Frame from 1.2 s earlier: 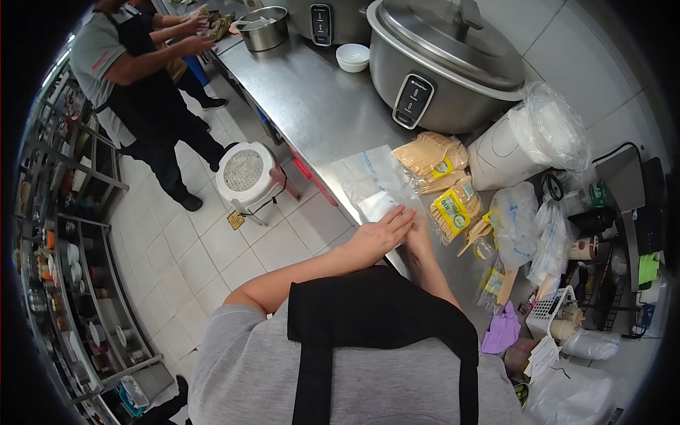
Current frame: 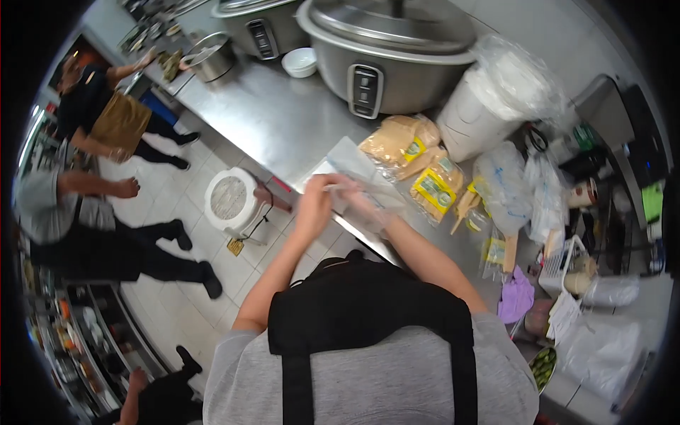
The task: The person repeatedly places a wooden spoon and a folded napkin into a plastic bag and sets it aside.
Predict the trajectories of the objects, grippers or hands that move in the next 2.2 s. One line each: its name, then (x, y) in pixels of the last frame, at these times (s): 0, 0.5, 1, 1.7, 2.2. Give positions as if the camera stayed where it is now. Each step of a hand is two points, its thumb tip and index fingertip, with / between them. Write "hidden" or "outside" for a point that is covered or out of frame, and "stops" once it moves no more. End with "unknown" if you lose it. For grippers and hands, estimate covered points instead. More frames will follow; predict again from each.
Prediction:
wooden spoon: (462, 211) (462, 211) (462, 219) (411, 242) (406, 235)
left hand: (329, 195)/(336, 182) (334, 197)/(341, 181) (420, 214)/(425, 200) (420, 226)/(429, 221) (411, 217)/(420, 209)
right hand: (341, 191)/(331, 177) (406, 236)/(402, 226) (446, 236)/(448, 242) (504, 266)/(509, 259) (504, 261)/(505, 265)

